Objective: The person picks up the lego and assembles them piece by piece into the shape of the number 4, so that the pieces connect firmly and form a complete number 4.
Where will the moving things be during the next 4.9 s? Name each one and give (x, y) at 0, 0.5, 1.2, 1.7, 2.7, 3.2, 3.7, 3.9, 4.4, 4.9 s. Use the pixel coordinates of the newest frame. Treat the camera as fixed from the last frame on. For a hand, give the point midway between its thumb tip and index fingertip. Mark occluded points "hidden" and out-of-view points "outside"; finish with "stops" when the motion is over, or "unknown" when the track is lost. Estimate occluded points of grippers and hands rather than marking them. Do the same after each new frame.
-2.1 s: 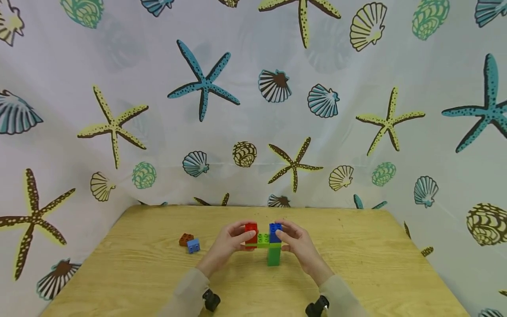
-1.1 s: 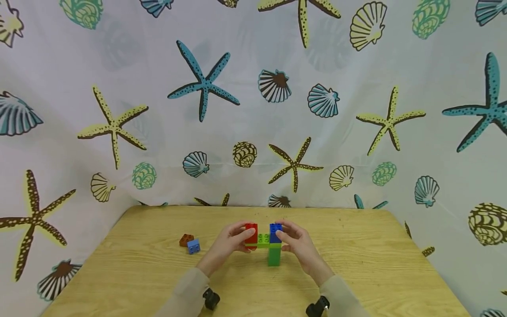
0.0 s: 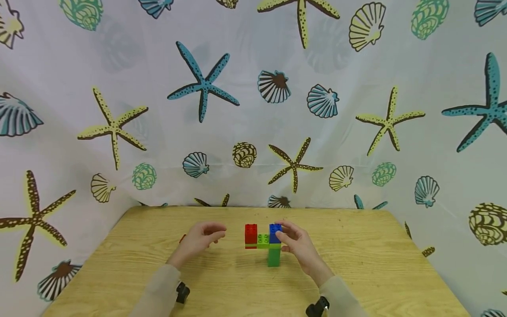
brown lego brick: (183, 239) (183, 239) (183, 239) (187, 239) (187, 224) (198, 213) (206, 211) (209, 213) (219, 216) (232, 217)
left hand: (216, 224) (197, 221) (184, 226) (184, 231) (187, 214) (196, 207) (204, 204) (207, 206) (217, 209) (226, 209)

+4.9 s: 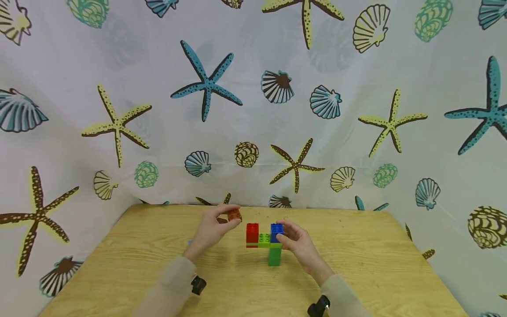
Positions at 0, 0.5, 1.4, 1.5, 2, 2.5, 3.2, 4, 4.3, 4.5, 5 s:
brown lego brick: (234, 216) (248, 216) (266, 219) (268, 221) (275, 224) stops
left hand: (228, 208) (240, 209) (257, 213) (258, 213) (262, 217) stops

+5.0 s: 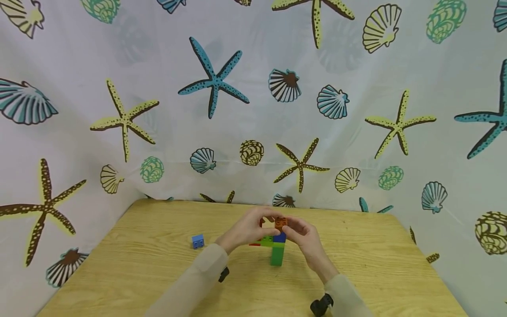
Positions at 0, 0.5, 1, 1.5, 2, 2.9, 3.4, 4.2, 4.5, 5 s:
light blue lego brick: (198, 240) (198, 240) (198, 240) (198, 240) (198, 240) (199, 241) (197, 240) (203, 234) (209, 228) (221, 226)
left hand: (266, 217) (255, 211) (239, 207) (226, 209) (210, 214) (195, 228) (194, 229) (200, 222) (204, 217) (215, 215)

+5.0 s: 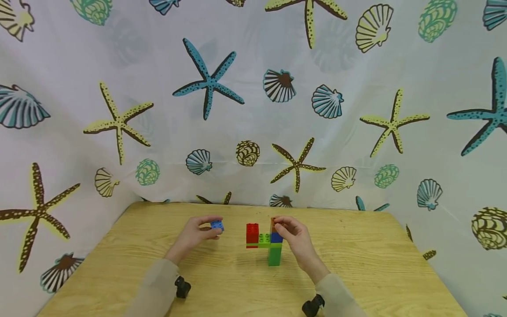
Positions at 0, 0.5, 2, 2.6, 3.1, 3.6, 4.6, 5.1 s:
light blue lego brick: (217, 227) (224, 223) (252, 224) stops
left hand: (212, 217) (218, 214) (242, 216) (243, 217) (242, 218) (242, 219) (243, 211) (243, 212)

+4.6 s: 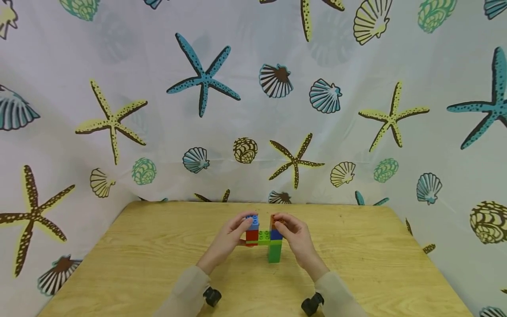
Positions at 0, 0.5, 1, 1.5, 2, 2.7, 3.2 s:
left hand: (242, 209) (241, 210) (240, 215) (237, 209) (239, 210) (239, 217) (238, 221)

